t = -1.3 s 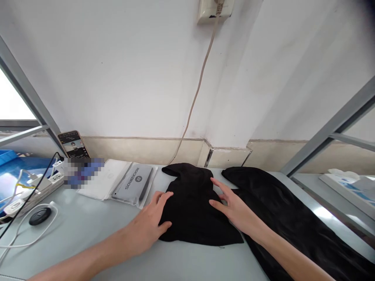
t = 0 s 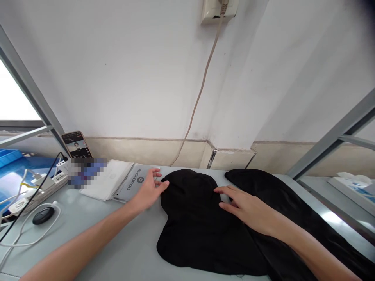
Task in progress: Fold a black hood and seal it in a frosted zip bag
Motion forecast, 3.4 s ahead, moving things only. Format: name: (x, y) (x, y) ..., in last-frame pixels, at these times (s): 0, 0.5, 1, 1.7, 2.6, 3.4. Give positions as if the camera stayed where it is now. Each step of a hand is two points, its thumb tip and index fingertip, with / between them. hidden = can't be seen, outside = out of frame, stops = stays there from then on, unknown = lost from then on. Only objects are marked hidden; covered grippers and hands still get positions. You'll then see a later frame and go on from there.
black fabric hood: (195, 223) (191, 215) (196, 220) (192, 222) (192, 220) (194, 209)
left hand: (168, 179)/(160, 171) (165, 180)/(169, 174) (184, 275)/(191, 225) (177, 171)/(174, 174) (172, 172)/(170, 171) (170, 217)/(173, 223)
right hand: (221, 201)/(213, 192) (194, 187)/(190, 175) (199, 204)/(192, 185) (205, 178)/(210, 181) (201, 175)/(202, 173) (224, 221)/(215, 222)

